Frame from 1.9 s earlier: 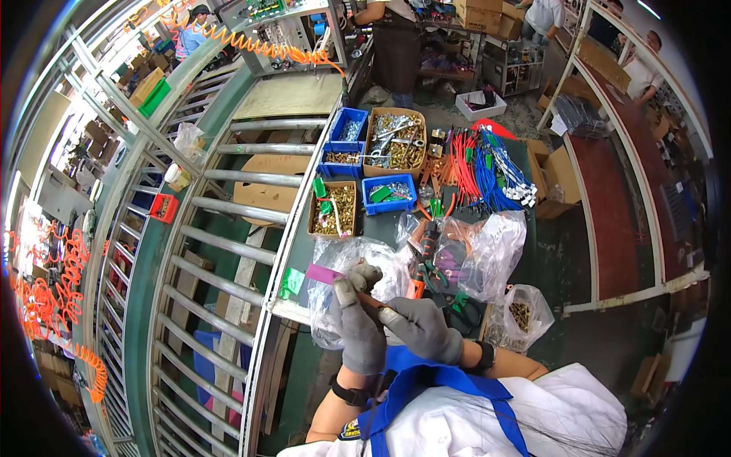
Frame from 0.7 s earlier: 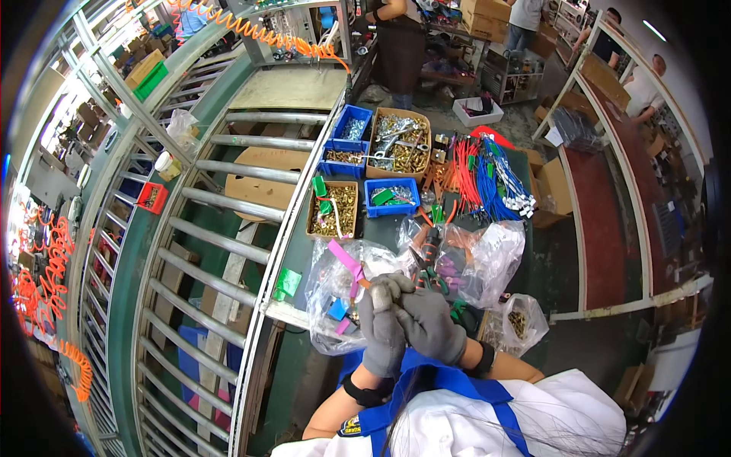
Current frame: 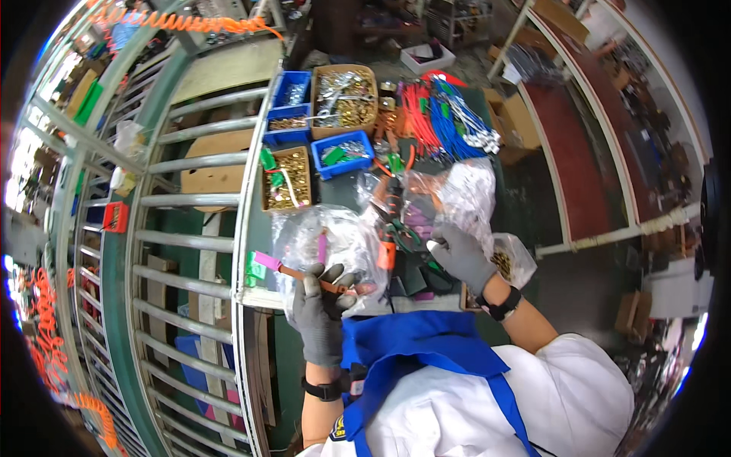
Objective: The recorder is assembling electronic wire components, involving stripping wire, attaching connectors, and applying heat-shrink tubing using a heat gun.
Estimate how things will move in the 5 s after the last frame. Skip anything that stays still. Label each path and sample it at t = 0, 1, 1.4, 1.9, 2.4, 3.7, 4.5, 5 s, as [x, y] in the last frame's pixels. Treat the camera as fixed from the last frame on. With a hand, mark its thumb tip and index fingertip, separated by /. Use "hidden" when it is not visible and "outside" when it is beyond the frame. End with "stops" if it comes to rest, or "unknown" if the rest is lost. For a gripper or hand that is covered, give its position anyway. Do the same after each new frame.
copper strip with pink sleeve: [299, 275] [307, 261] [306, 261] [316, 257] [321, 253] [311, 258] [309, 267] [301, 263]
green-handled scissors: [404, 234] [402, 214] [400, 220] [395, 237] [375, 275] [365, 277] [361, 296] [360, 286]
left hand: [307, 278]/[322, 267] [339, 277]/[339, 265] [337, 277]/[338, 264] [349, 281]/[349, 266] [353, 279]/[354, 271] [335, 292]/[333, 276] [332, 283]/[330, 272] [326, 282]/[337, 277]
right hand: [434, 248]/[435, 239] [397, 232]/[404, 230] [410, 238]/[402, 239] [420, 280]/[408, 270] [403, 303]/[375, 291] [389, 311]/[371, 306] [386, 325]/[369, 314] [394, 313]/[370, 304]

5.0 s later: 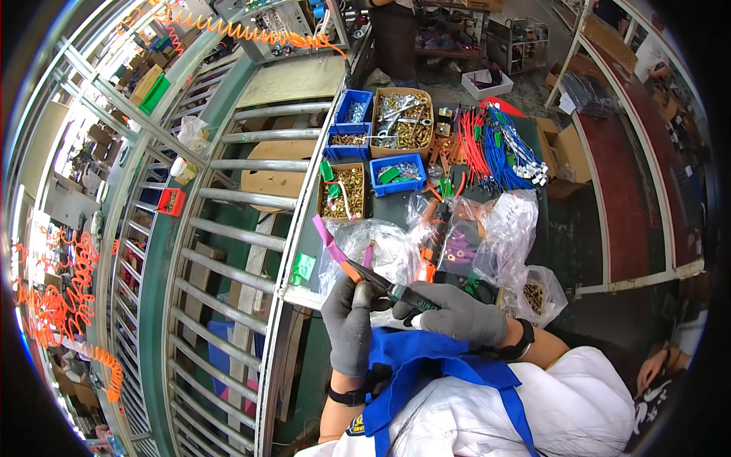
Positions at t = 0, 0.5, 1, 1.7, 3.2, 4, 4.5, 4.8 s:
copper strip with pink sleeve: [345, 264] [352, 262] [354, 261] [344, 266] [355, 254] [354, 246] [341, 256] [332, 249]
green-handled scissors: [394, 291] [395, 286] [400, 290] [387, 303] [407, 296] [406, 302] [399, 319] [425, 295]
left hand: [364, 284]/[375, 282] [370, 287]/[378, 281] [368, 285]/[379, 281] [364, 283]/[370, 278] [376, 282]/[373, 271] [356, 269]/[367, 259] [320, 267]/[340, 252] [321, 257]/[342, 254]
right hand: [420, 322]/[401, 311] [418, 317]/[406, 311] [420, 323]/[403, 310] [408, 327]/[396, 314] [420, 327]/[408, 325] [417, 332]/[406, 331] [414, 349]/[402, 343] [443, 328]/[422, 303]

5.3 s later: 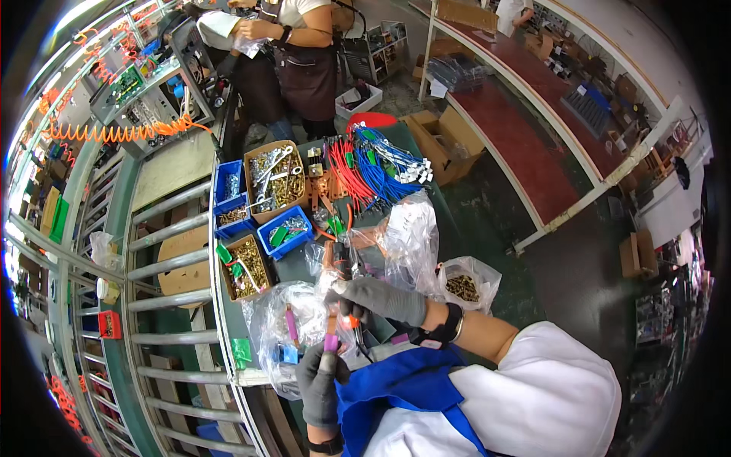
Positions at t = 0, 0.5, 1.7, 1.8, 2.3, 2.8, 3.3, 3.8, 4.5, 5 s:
copper strip with pink sleeve: [331, 342] [349, 330] [312, 314] [314, 313] [321, 325] [409, 330] [504, 307] [566, 227] [499, 137] [469, 90]
copper strip with pink sleeve: [291, 324] [291, 324] [286, 314] [288, 313] [292, 344] [409, 335] [530, 298] [586, 211] [506, 116] [476, 69]
green-handled scissors: [347, 274] hidden [374, 287] [374, 287] [374, 287] [374, 287] [374, 287] hidden hidden hidden
left hand: [331, 354]/[340, 349] [350, 337]/[365, 341] [296, 322]/[289, 322] [300, 319]/[291, 319] [302, 343]/[306, 341] [409, 341]/[414, 339] [504, 301]/[506, 306] [567, 226]/[566, 232] [500, 136]/[502, 139] [479, 90]/[476, 95]
right hand: [340, 295]/[332, 302] [330, 306]/[333, 313] [315, 326]/[320, 329] [317, 325]/[320, 326] [327, 334]/[337, 343] [418, 348]/[423, 352] [516, 327]/[510, 313] [582, 244]/[566, 255] [514, 150]/[513, 161] [484, 95]/[483, 103]

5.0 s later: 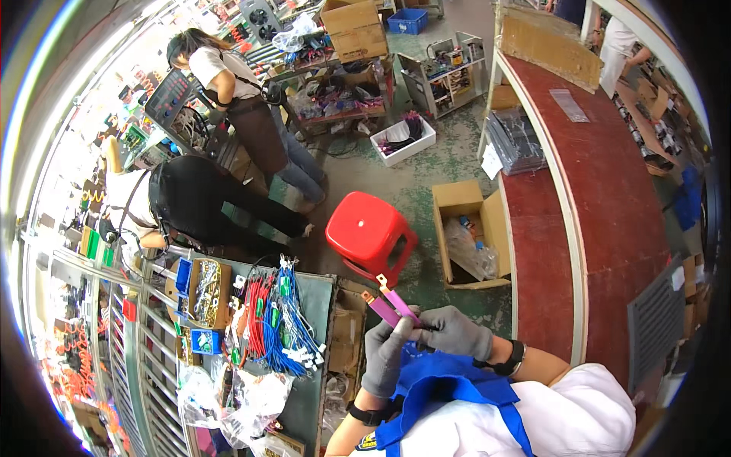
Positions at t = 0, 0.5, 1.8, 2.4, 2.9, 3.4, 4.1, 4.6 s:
copper strip with pink sleeve: [399, 304] [367, 211] [342, 105] [343, 82] [325, 73] [293, 77] [300, 73] [307, 74]
copper strip with pink sleeve: [384, 311] [351, 218] [332, 108] [337, 87] [318, 79] [288, 81] [294, 75] [303, 77]
left hand: [406, 321]/[414, 312] [370, 222]/[382, 219] [345, 101]/[351, 103] [348, 79]/[352, 82] [329, 71]/[333, 73] [298, 75]/[302, 76] [302, 69]/[308, 73] [311, 70]/[314, 74]
right hand: [410, 333]/[411, 335] [376, 240]/[374, 245] [352, 108]/[352, 117] [354, 81]/[352, 91] [335, 74]/[332, 82] [305, 71]/[305, 80] [309, 68]/[311, 77] [316, 69]/[318, 77]

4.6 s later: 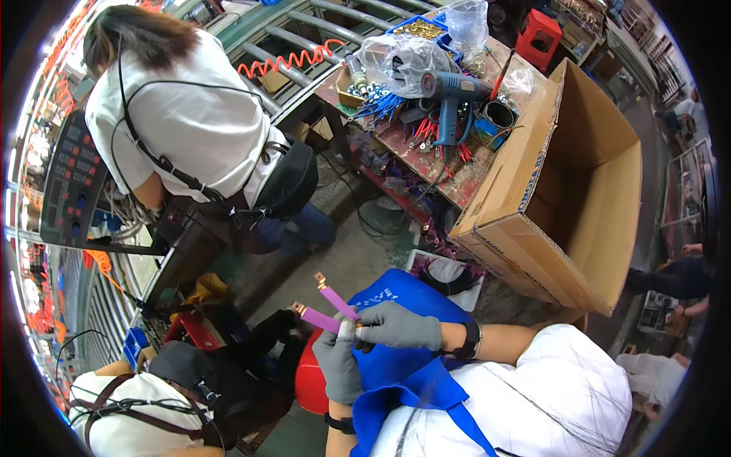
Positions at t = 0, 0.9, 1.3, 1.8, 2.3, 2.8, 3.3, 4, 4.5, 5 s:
copper strip with pink sleeve: [338, 303] [198, 307] [199, 268] [217, 309] [183, 397] [173, 436] [136, 394] [120, 354] stops
copper strip with pink sleeve: [321, 320] [224, 327] [216, 301] [277, 297] [235, 376] [214, 419] [164, 390] [145, 352] stops
blue heat gun: [453, 88] [441, 86] [464, 91] [368, 259] [256, 431] [197, 398] [139, 344] [135, 330] [132, 338] [131, 337]
left hand: [344, 324]/[351, 314] [249, 319]/[259, 312] [241, 304]/[250, 299] [305, 300]/[327, 293] [301, 413]/[281, 408] [232, 406]/[231, 399] [173, 385]/[177, 383] [154, 352]/[158, 351] stops
right hand: [354, 333]/[348, 337] [420, 108]/[439, 109] [448, 109]/[467, 111] [358, 263]/[354, 258] [281, 415]/[255, 415] [216, 392]/[204, 387] [158, 352]/[151, 340] [152, 339]/[145, 332] [147, 345]/[141, 331] [145, 346]/[139, 331]

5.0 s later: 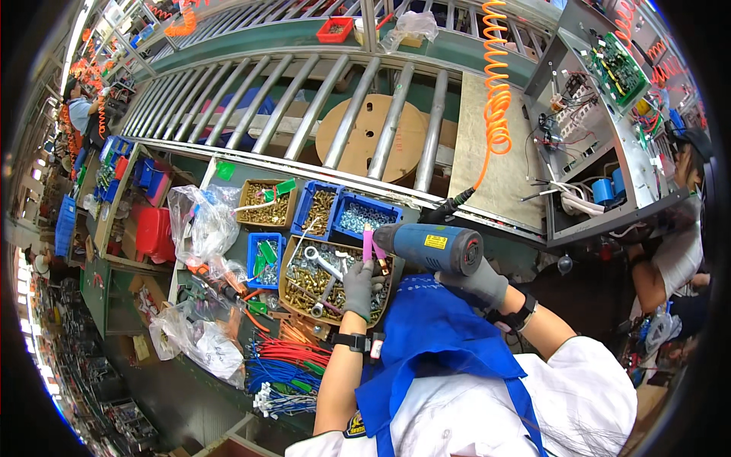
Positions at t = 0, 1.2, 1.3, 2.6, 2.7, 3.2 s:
left hand: [369, 261]/[376, 263] [342, 311]/[338, 303] [342, 312]/[338, 305] [347, 313]/[341, 303] stops
right hand: [439, 281]/[438, 249] [437, 274]/[432, 243] [438, 276]/[432, 245] [448, 277]/[445, 242] [450, 283]/[446, 250] [451, 293]/[444, 258]

